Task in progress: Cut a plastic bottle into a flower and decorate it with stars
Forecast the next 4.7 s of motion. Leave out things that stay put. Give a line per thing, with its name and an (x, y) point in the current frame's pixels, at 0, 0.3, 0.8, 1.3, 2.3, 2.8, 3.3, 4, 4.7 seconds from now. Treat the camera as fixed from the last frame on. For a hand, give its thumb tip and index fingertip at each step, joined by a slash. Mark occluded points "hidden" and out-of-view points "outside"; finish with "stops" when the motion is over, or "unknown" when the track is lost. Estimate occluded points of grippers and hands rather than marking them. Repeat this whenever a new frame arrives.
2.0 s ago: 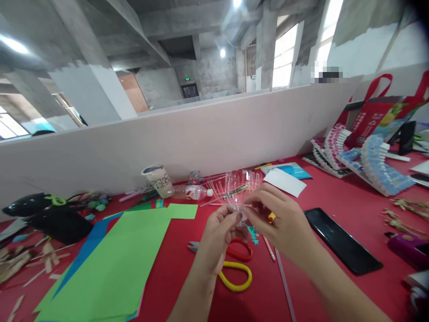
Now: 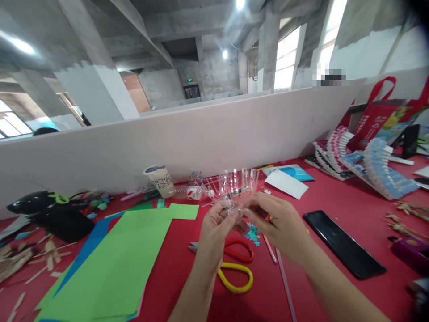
right hand: (246, 210)/(244, 217) (251, 213)/(247, 213) (251, 214)/(247, 218) (256, 206)/(248, 205) (249, 210)/(243, 208) (245, 210)/(245, 215) (245, 211)/(243, 212) (255, 207)/(249, 207) (258, 204)/(250, 190)

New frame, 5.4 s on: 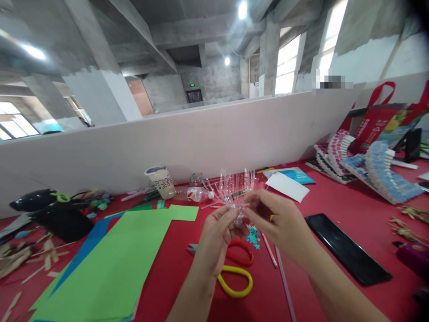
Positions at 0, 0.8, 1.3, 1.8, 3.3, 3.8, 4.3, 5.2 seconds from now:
left hand: (241, 209)/(243, 215) (241, 210)/(244, 212) (240, 212)/(236, 200) (243, 212)/(237, 198) (244, 210)/(245, 215) (244, 209)/(241, 215) (242, 210)/(238, 214) (247, 215)/(245, 205)
right hand: (246, 209)/(244, 211) (246, 210)/(246, 214) (250, 218)/(250, 223) (248, 217)/(246, 222) (250, 209)/(249, 213) (246, 210)/(243, 213) (243, 211)/(242, 216) (249, 220)/(243, 219)

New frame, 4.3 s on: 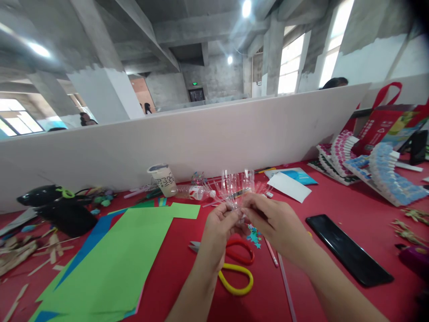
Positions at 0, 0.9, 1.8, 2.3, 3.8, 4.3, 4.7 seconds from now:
left hand: (245, 209)/(241, 213) (250, 214)/(248, 204) (247, 212)/(252, 212) (247, 212)/(253, 218) (247, 211)/(249, 211) (248, 215)/(253, 213) (246, 213)/(251, 216)
right hand: (246, 210)/(245, 215) (252, 219)/(246, 217) (256, 207)/(247, 193) (253, 209)/(252, 211) (257, 209)/(254, 207) (262, 204)/(253, 197) (260, 206)/(252, 199)

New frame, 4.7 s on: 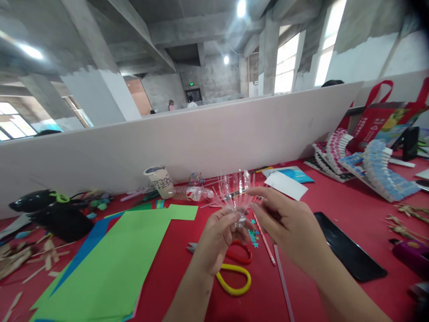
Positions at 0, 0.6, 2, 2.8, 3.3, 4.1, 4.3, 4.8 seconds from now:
left hand: (241, 213)/(246, 216) (240, 213)/(246, 218) (236, 212)/(245, 220) (242, 216)/(252, 222) (239, 214)/(248, 222) (236, 211)/(242, 220) stops
right hand: (254, 206)/(246, 199) (249, 209)/(246, 210) (252, 209)/(250, 208) (259, 205)/(252, 202) (253, 209)/(249, 209) (245, 212)/(243, 213) (245, 213)/(245, 217) (249, 211)/(246, 214)

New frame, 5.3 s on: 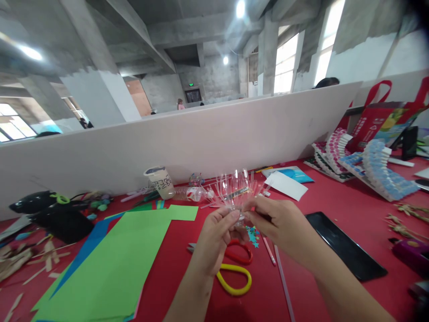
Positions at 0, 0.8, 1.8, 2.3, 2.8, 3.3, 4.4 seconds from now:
clear plastic bottle flower: (237, 199) (226, 205) (229, 237) (232, 275) (227, 251) (222, 213) (222, 205)
left hand: (241, 212)/(244, 219) (237, 213)/(233, 197) (242, 253)/(232, 227) (247, 293)/(239, 274) (247, 276)/(241, 261) (233, 232)/(233, 223) (233, 222)/(233, 210)
right hand: (248, 211)/(248, 219) (285, 189)/(279, 188) (283, 222)/(279, 223) (244, 290)/(239, 271) (241, 272)/(239, 265) (270, 221)/(262, 225) (242, 218)/(237, 223)

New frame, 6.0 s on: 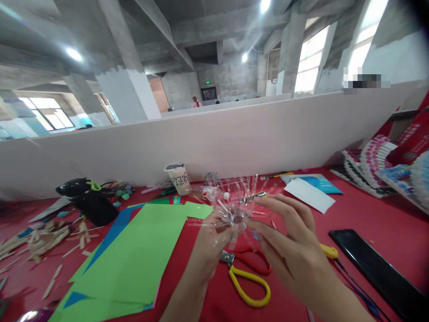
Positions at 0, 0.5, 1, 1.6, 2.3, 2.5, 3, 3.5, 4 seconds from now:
left hand: (245, 226)/(243, 210) (238, 224)/(231, 207) (237, 224)/(233, 203) (237, 222)/(232, 203) (242, 222)/(240, 206) (244, 224)/(246, 209) (244, 222)/(245, 209) (247, 224)/(247, 210) (247, 224)/(245, 205)
right hand: (266, 230)/(248, 228) (268, 236)/(247, 225) (263, 241)/(242, 227) (261, 241)/(242, 226) (312, 227)/(295, 230) (293, 219)/(284, 220) (280, 220)/(273, 222) (268, 228)/(250, 223) (267, 229)/(246, 219)

